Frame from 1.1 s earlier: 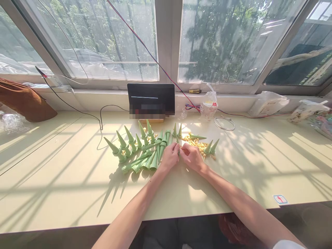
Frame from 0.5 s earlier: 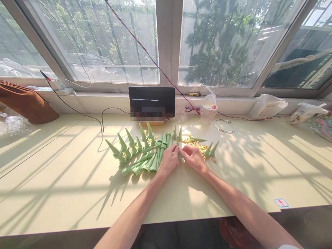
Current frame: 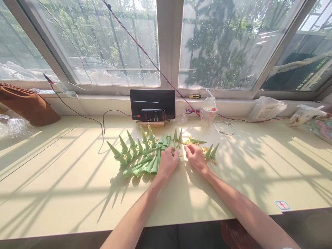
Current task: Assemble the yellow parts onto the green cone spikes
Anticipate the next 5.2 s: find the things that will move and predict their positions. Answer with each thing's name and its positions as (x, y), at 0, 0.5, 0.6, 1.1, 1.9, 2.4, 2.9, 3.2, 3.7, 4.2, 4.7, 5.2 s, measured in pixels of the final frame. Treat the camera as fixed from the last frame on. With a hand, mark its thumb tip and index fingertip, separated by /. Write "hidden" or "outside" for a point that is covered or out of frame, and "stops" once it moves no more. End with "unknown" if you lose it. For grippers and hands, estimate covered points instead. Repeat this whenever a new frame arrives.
left hand: (178, 149)/(177, 154) (178, 152)/(178, 154) (178, 152)/(178, 155) (185, 149)/(183, 158) (185, 151)/(183, 160) (185, 151)/(180, 160) (183, 150)/(180, 160) (181, 148)/(181, 154) (183, 148)/(183, 153) (181, 147)/(181, 153) stops

